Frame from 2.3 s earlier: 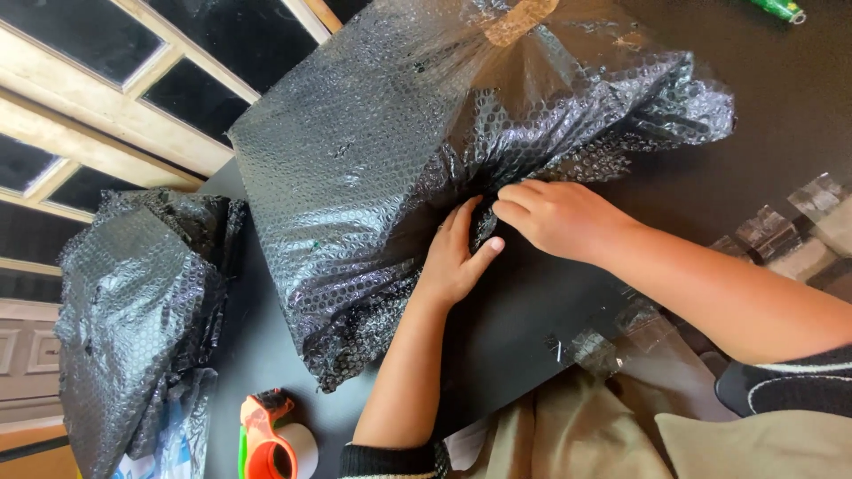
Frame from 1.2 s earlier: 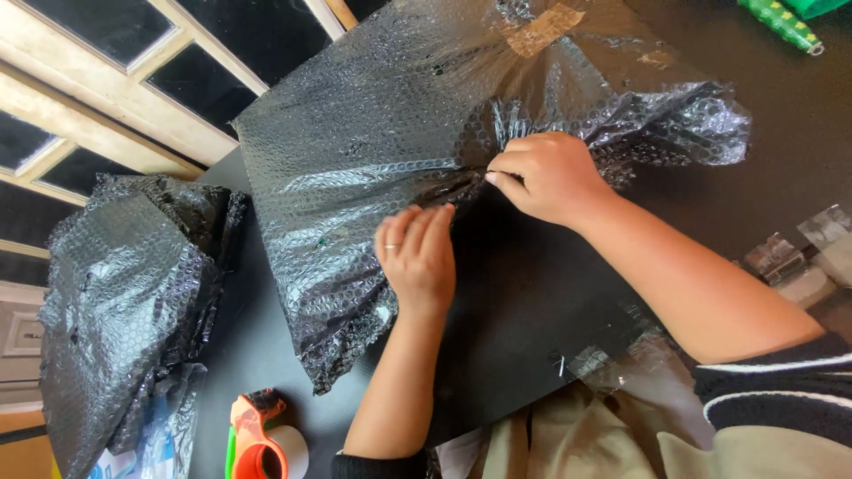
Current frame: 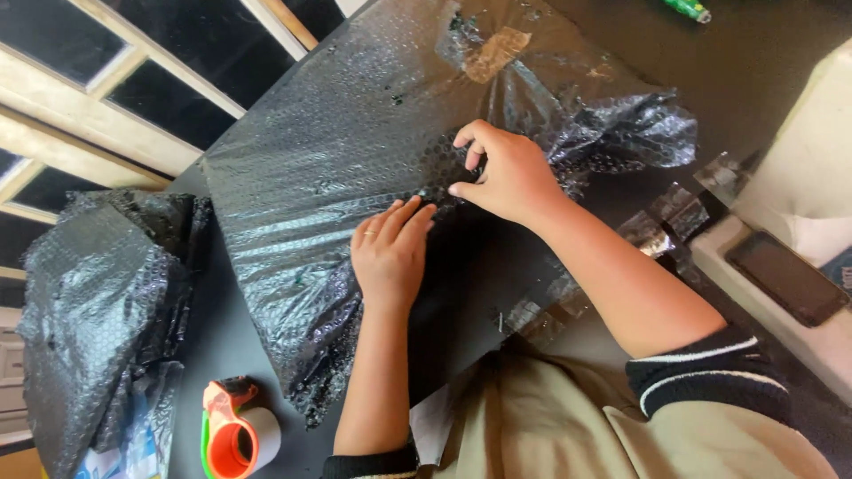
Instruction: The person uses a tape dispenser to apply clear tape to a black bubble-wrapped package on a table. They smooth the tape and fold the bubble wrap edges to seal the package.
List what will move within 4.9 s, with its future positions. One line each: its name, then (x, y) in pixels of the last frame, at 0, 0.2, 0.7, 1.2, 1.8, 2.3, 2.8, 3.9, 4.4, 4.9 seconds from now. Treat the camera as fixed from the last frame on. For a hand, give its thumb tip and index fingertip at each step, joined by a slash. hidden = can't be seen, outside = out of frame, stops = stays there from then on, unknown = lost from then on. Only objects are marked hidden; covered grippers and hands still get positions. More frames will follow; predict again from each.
black bubble-wrapped package: (406, 166) (414, 158) (413, 161) (410, 159) (401, 152) (404, 151) (401, 150) (410, 136) (416, 114) (415, 114)
clear tape strip: (720, 177) (720, 177) (719, 180) (548, 253) (436, 203) (439, 196) (432, 201) (470, 119) stops
left hand: (433, 219)/(433, 208) (424, 214)/(428, 207) (420, 217)/(426, 212) (420, 215)/(426, 210) (422, 213)/(423, 209) (423, 213)/(423, 207) (422, 215)/(417, 205) (304, 337)/(276, 314) (370, 359)/(361, 351) (376, 360)/(364, 344)
right hand: (460, 193)/(459, 144) (535, 173)/(547, 135) (736, 193)/(734, 197) (560, 245)/(567, 244) (443, 187)/(447, 187) (446, 225)/(439, 221) (437, 210)/(428, 198) (469, 225)/(448, 192) (445, 282)/(415, 283) (429, 280)/(382, 279)

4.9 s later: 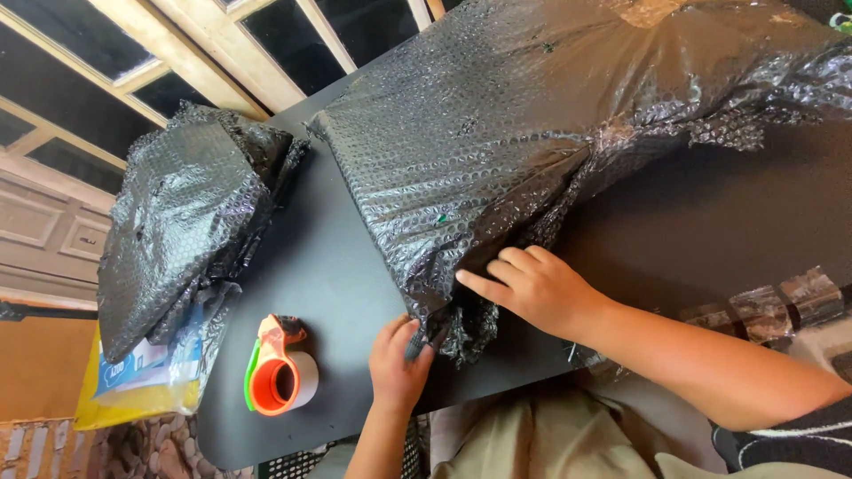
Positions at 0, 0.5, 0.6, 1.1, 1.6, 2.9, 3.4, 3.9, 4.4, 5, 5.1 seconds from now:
black bubble-wrapped package: (546, 113) (544, 115) (549, 115) (546, 116) (546, 110) (539, 112) (526, 123) (540, 113) (538, 113) (531, 105) (530, 105)
clear tape strip: (812, 295) (812, 295) (812, 295) (812, 295) (812, 295) (812, 295) (812, 295) (733, 276) (427, 239) (429, 230) (426, 223)
left hand: (422, 342)/(417, 323) (420, 357)/(434, 357) (420, 355)/(436, 357) (465, 322)/(444, 291) (445, 281)/(439, 261) (413, 240)/(412, 242) stops
right hand: (508, 283)/(464, 268) (499, 322)/(477, 285) (497, 283)/(472, 279) (479, 276)/(478, 271) (441, 262)/(448, 264) (651, 161)/(664, 141) (843, 327)/(820, 321) (758, 295)/(751, 308) (447, 271)/(453, 252) (437, 232)/(421, 204) (432, 239)/(438, 226)

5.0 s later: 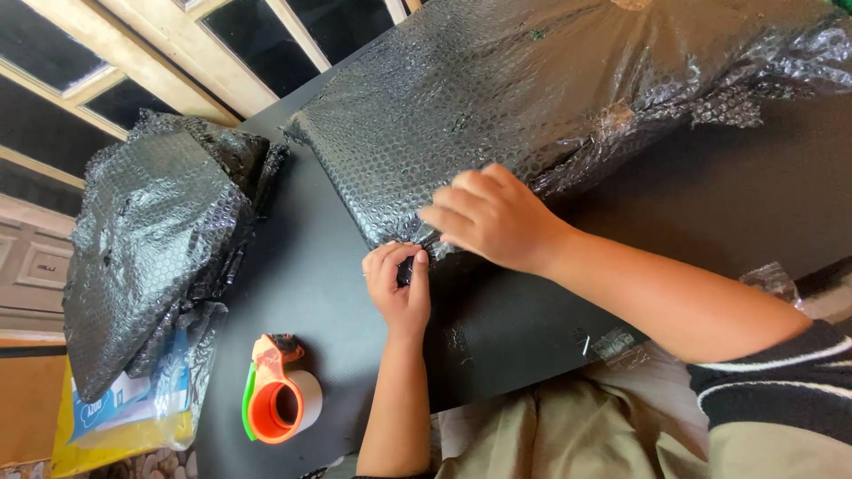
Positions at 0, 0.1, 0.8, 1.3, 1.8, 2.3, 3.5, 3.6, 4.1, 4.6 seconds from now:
black bubble-wrapped package: (532, 96) (533, 96) (537, 99) (541, 99) (509, 128) (477, 143) (499, 133) (501, 130) (497, 131) (487, 131)
clear tape strip: (437, 234) (433, 226) (440, 230) (320, 223) stops
left hand: (422, 249)/(419, 251) (422, 249)/(419, 251) (424, 252)/(421, 251) (479, 275)/(443, 252) (366, 263)/(342, 243) (513, 279)/(524, 241) (644, 233)/(636, 242) (644, 230)/(634, 239) (615, 234)/(631, 213) (604, 208)/(609, 188)
right hand: (443, 234)/(427, 208) (439, 243)/(445, 229) (447, 266)/(427, 212) (523, 262)/(530, 158) (773, 234)/(808, 159) (744, 223)/(744, 230) (639, 269)/(644, 227) (648, 260)/(653, 234) (669, 223)/(681, 213) (667, 211)/(704, 200)

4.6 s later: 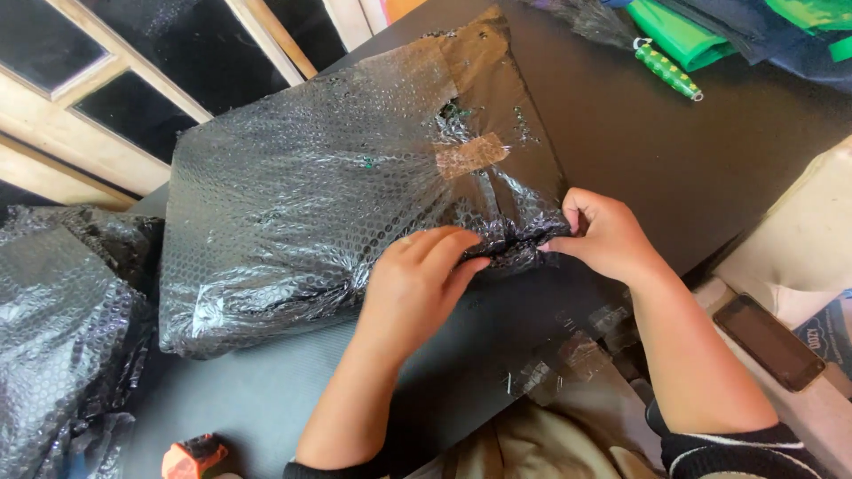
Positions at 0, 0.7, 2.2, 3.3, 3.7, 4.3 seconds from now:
clear tape strip: hidden hidden (623, 343) (537, 246) (534, 237) (554, 232)
left hand: (484, 262)/(484, 244) (502, 265)/(498, 235) (510, 250)/(500, 235) (506, 247)/(498, 233) (505, 246)/(500, 234) (514, 269)/(508, 226)
right hand: (553, 244)/(578, 232) (550, 243)/(574, 233) (638, 327)/(640, 336) (542, 267)/(540, 263) (546, 232)/(545, 232) (591, 216)/(596, 188)

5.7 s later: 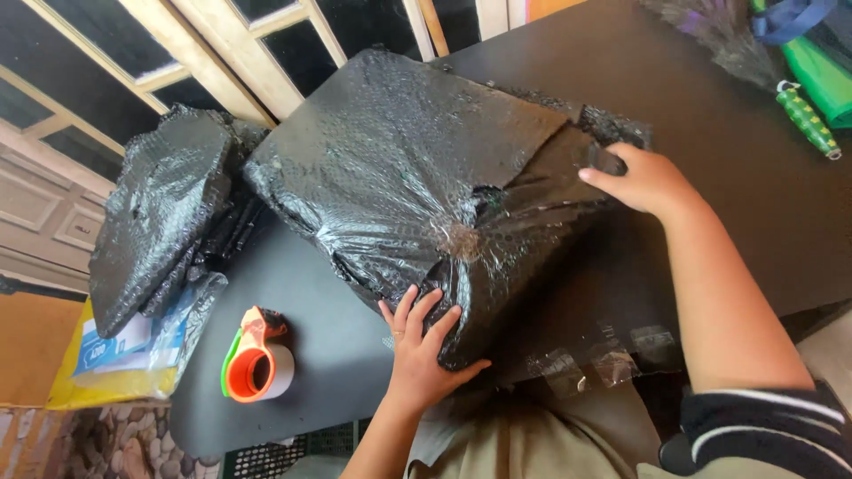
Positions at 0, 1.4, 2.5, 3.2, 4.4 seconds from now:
black bubble-wrapped package: (433, 186) (454, 179) (473, 189) (485, 201) (481, 194)
left hand: (489, 360)/(460, 313) (374, 302)/(352, 279) (330, 306)/(284, 271) (436, 326)/(443, 307) (434, 323)/(437, 295)
right hand: (584, 172)/(606, 154) (496, 362)/(506, 362) (664, 154)/(677, 178) (562, 312)/(543, 306) (512, 269)/(496, 247)

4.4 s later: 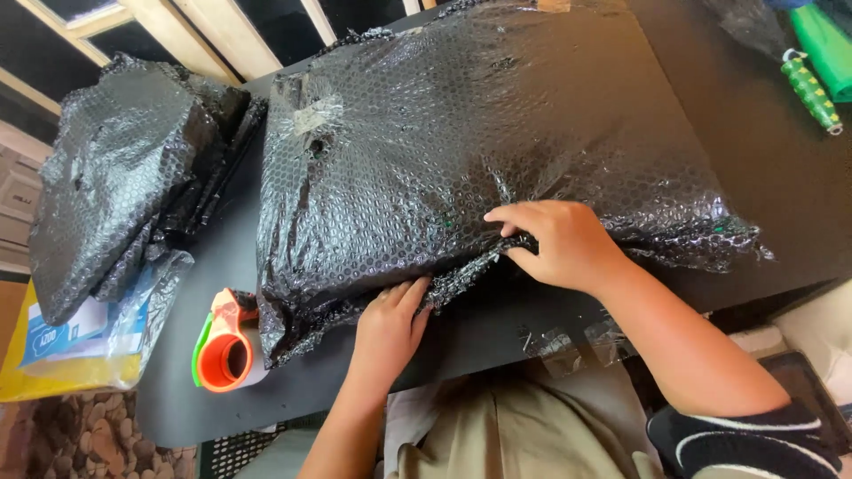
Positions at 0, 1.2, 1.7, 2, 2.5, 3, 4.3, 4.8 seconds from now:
clear tape strip: (653, 329) (653, 329) (650, 328) (648, 328) (646, 327) (639, 316) (483, 224) (485, 224)
left hand: (426, 305)/(429, 275) (473, 267)/(473, 231) (473, 268)/(472, 233) (473, 264)/(468, 233) (472, 264)/(468, 235) (472, 264)/(469, 235) (472, 266)/(475, 234) (473, 275)/(472, 243)
right hand: (512, 248)/(496, 225) (498, 307)/(494, 277) (574, 257)/(589, 246) (631, 267)/(629, 256) (683, 344)/(674, 337) (662, 327)/(658, 338) (489, 246)/(482, 231) (487, 252)/(483, 223)

